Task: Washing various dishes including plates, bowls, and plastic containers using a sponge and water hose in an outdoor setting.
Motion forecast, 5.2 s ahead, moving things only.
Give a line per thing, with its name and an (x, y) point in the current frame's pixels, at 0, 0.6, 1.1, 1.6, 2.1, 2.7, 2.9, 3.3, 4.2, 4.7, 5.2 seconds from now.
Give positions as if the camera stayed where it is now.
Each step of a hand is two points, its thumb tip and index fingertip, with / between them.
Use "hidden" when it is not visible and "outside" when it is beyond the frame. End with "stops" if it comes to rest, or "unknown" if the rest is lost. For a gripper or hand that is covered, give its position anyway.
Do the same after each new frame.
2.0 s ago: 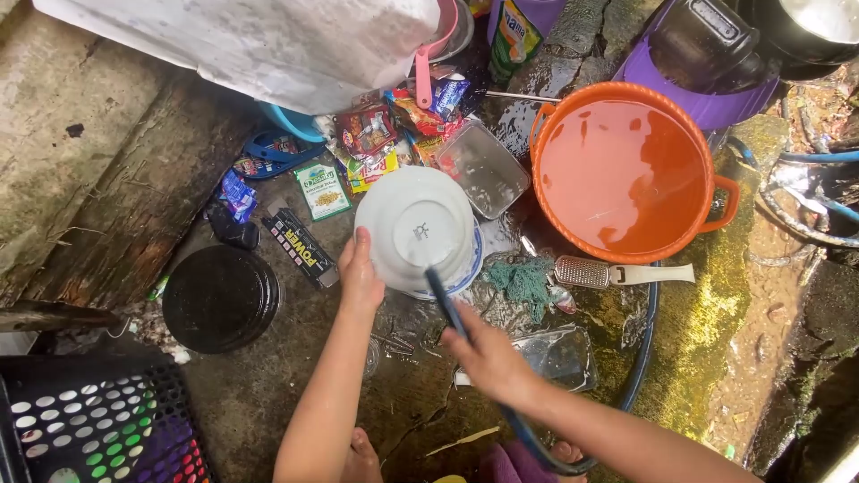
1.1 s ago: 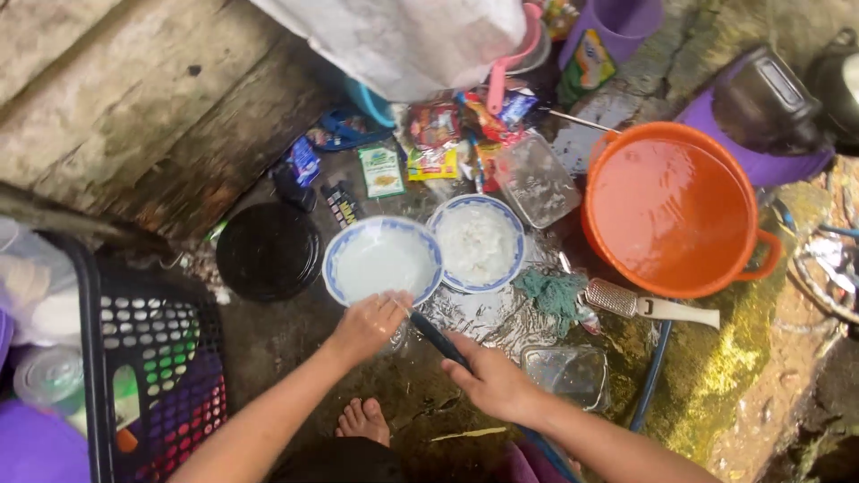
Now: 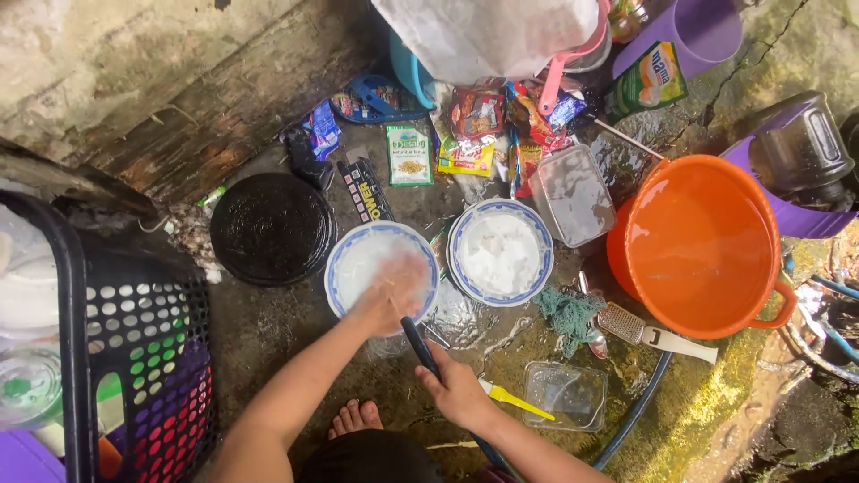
white bowl with blue rim: (381, 275) (380, 272) (402, 265) (383, 255) (348, 277) outside outside outside hidden hidden hidden
white bowl with blue rim: (499, 251) (499, 251) (499, 251) (499, 251) (499, 251) (499, 251) (499, 251) (499, 251) (497, 247) (502, 247) (478, 248)
dark blue water hose: (481, 440) (512, 458) outside outside outside (538, 400) (532, 399) (532, 407) (562, 429) (542, 432) (512, 430)
left hand: (415, 297)/(421, 264) (392, 325)/(409, 293) (371, 278)/(373, 258) (393, 306)/(397, 306) (325, 329)/(346, 324) outside outside outside (450, 237)/(437, 229) (473, 233)/(464, 229) (445, 248)/(429, 250)
right hand: (419, 371)/(419, 344) (437, 397)/(429, 371) (451, 390)/(439, 338) (448, 431)/(427, 370) (452, 407)/(432, 347) (467, 327)/(450, 295) (458, 325)/(442, 295) (458, 328)/(442, 290) (507, 329)/(503, 315) (495, 329)/(491, 309) (483, 328)/(486, 310)

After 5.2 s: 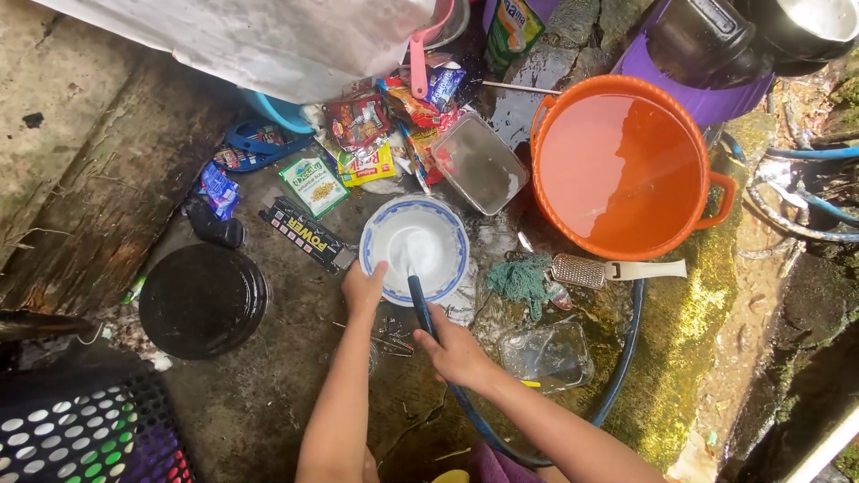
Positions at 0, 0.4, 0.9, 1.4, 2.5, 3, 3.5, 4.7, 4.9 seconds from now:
white bowl with blue rim: (415, 250) (414, 252) (416, 251) (428, 252) (427, 249) (430, 254) (426, 260) (461, 257) (447, 239)
dark blue water hose: (478, 423) (450, 412) (432, 423) (408, 385) (421, 386) (433, 398) (432, 416) (427, 425) (431, 416)
green net scrubber: (519, 282) (517, 282) (448, 243) (370, 263) (394, 258) (473, 291) (547, 355) (547, 355) (549, 342)
left hand: (383, 262)/(371, 268) (409, 285)/(408, 287) (394, 288)/(393, 305) (395, 293)/(389, 300) (394, 293)/(383, 281) (394, 288)/(372, 270) (424, 290)/(405, 283) (429, 296)/(426, 298) (417, 279)/(417, 293)
right hand: (419, 332)/(425, 311) (486, 301)/(484, 275) (461, 250)/(453, 232) (388, 283)/(375, 274) (420, 283)/(403, 273) (484, 325)/(473, 320) (439, 304)/(432, 292) (523, 250)/(514, 252) (525, 336)/(545, 312)

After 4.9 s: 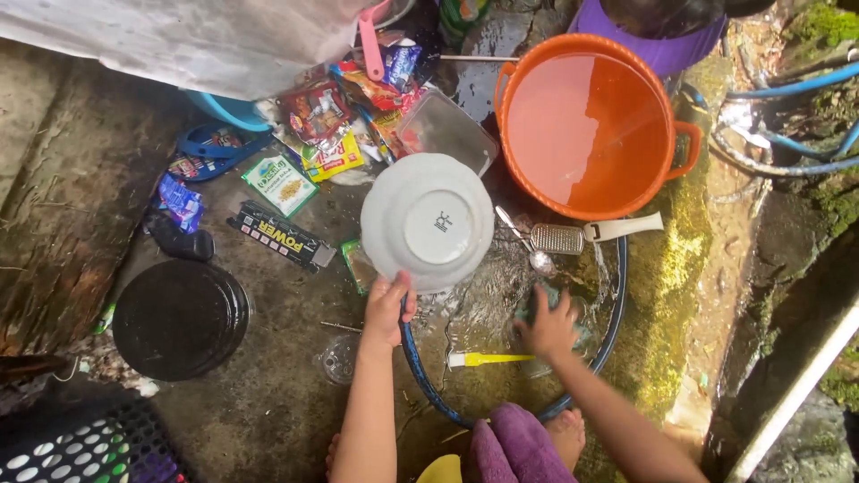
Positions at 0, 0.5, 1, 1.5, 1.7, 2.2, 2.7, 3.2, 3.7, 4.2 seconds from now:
white bowl with blue rim: (428, 223) (424, 239) (418, 237) (431, 240) (437, 248) (399, 233) (432, 215) (433, 216) (448, 228) (439, 242)
dark blue water hose: (435, 400) (432, 398) (424, 387) (421, 391) (422, 392) (424, 390) (427, 397) (443, 395) (461, 422) (459, 408)
green net scrubber: (542, 311) (457, 222) (433, 259) (417, 248) (395, 213) (407, 288) (488, 301) stops
left hand: (403, 266)/(406, 281) (418, 283)/(419, 289) (402, 286)/(402, 297) (417, 295)/(410, 308) (415, 294)/(410, 307) (390, 278)/(391, 281) (420, 281)/(394, 278) (461, 314)/(431, 292) (498, 303)/(477, 305) (470, 279)/(434, 278)
right hand: (517, 309)/(535, 283) (440, 218)/(453, 204) (416, 280)/(417, 268) (356, 280)/(353, 275) (365, 223)/(368, 208) (401, 303)/(397, 286) (462, 234)/(459, 220) (462, 251)/(459, 241) (479, 267)/(469, 260) (476, 259)/(463, 243)

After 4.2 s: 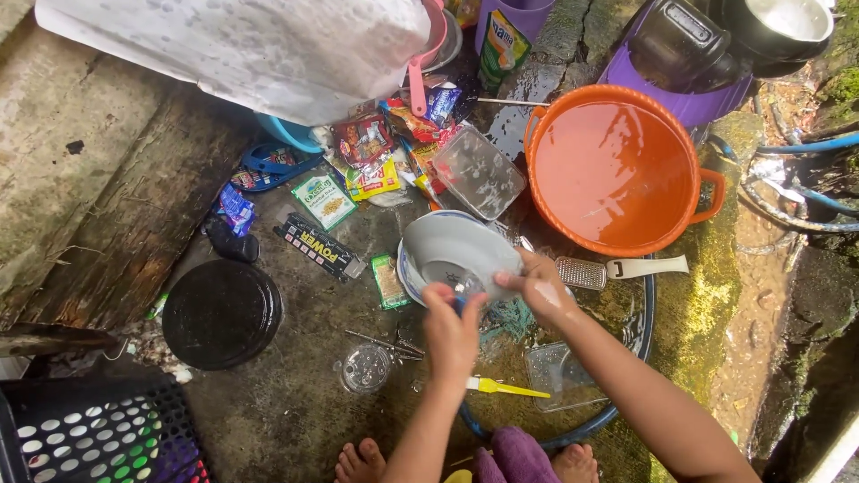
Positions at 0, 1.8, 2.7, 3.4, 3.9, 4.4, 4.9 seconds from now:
white bowl with blue rim: (462, 259) (337, 294) stops
white bowl with blue rim: (413, 262) (413, 262) (433, 230) (435, 217) (452, 241) (462, 239) (468, 226)
dark blue water hose: (470, 420) (577, 431) (447, 398) (446, 395) (448, 402) (452, 405) (462, 398)
green net scrubber: (509, 317) (509, 317) (415, 248) (450, 260) (484, 245) (538, 313) (534, 320)
left hand: (489, 295)/(455, 292) (400, 347)/(401, 348) (434, 308)/(419, 304) (429, 304)/(420, 301) (428, 301)/(418, 297) (424, 295)/(420, 300) (463, 295)/(478, 316)
right hand: (495, 277)/(485, 262) (350, 339)/(345, 334) (418, 284)/(416, 266) (454, 289)/(454, 277) (465, 252)/(464, 233) (487, 337)/(481, 317) (481, 268)/(481, 268)

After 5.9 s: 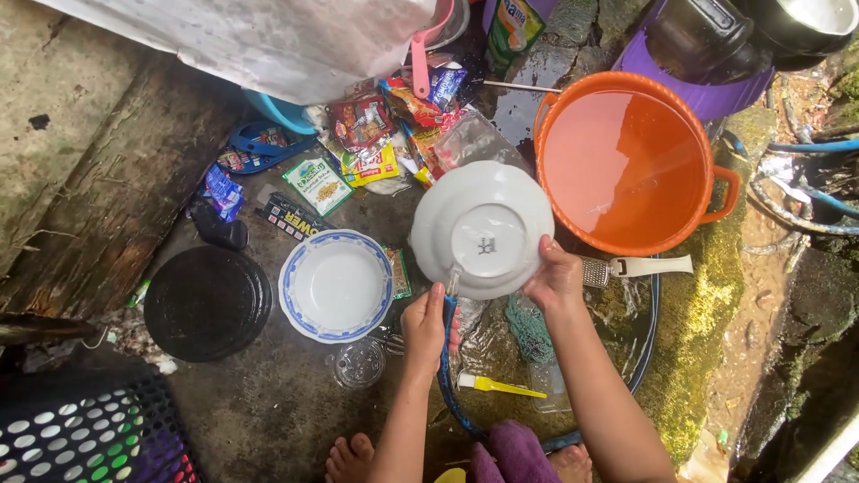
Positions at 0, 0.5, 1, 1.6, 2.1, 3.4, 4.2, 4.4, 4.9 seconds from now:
white bowl with blue rim: (482, 229) (421, 238) (455, 252) (454, 256) (440, 262) (355, 277) (340, 285) (338, 280) (332, 264)
dark blue water hose: (454, 407) (441, 405) (451, 401) (448, 398) (448, 403) (420, 424) (429, 421) (442, 429) (463, 432)
green net scrubber: (530, 329) (530, 329) (541, 318) (468, 238) (469, 260) (512, 307) stops
left hand: (439, 283)/(458, 314) (421, 293)/(426, 302) (438, 297)/(437, 304) (442, 299)/(439, 305) (422, 306)/(426, 308) (382, 358)/(384, 343) (385, 325)/(391, 331) (387, 309)/(371, 283) (357, 299)/(343, 273)
right hand: (535, 236)/(531, 229) (476, 229)/(470, 224) (509, 320)/(522, 299) (460, 266)/(451, 238) (466, 293)/(448, 285) (393, 297)/(383, 296) (392, 366)/(396, 322) (383, 364)/(378, 326) (363, 357)/(340, 325)

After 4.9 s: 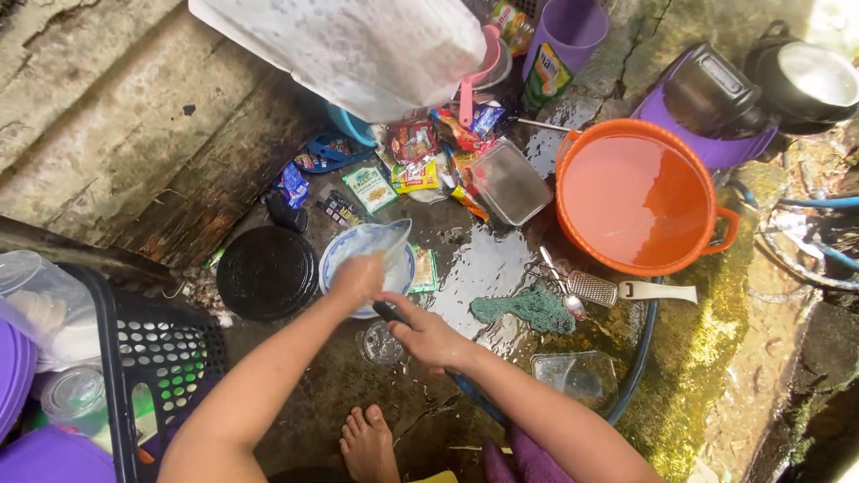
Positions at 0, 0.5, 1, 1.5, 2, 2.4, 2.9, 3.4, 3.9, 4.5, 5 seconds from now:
white bowl with blue rim: (357, 272) (357, 272) (357, 272) (357, 272) (357, 272) (357, 272) (370, 275) (346, 236) (259, 262) (263, 274) (288, 256)
white bowl with blue rim: (377, 252) (367, 236) (337, 249) (248, 273) (195, 222) (232, 250) (246, 246) (246, 246) (246, 246) hidden hidden
dark blue water hose: (475, 396) (498, 388) (481, 401) (452, 417) (420, 396) (453, 393) (458, 405) (476, 387) (462, 394) (502, 351) (528, 345)
left hand: (391, 290)/(381, 267) (356, 241)/(353, 232) (345, 285)/(350, 284) (284, 302)/(288, 297) (245, 272)/(241, 274) (291, 307)/(292, 297) (372, 314)/(372, 311) (319, 269)/(315, 251) (274, 304)/(278, 296) (282, 335)/(280, 310) (515, 247)/(513, 220)
right hand: (399, 320)/(383, 295) (430, 278)/(418, 256) (394, 328)/(374, 305) (368, 358)/(347, 335) (339, 334)/(326, 316) (392, 316)/(385, 299) (392, 331)/(387, 315) (414, 304)/(407, 281) (407, 307)/(407, 284) (499, 247)/(511, 233) (511, 244)/(514, 231)

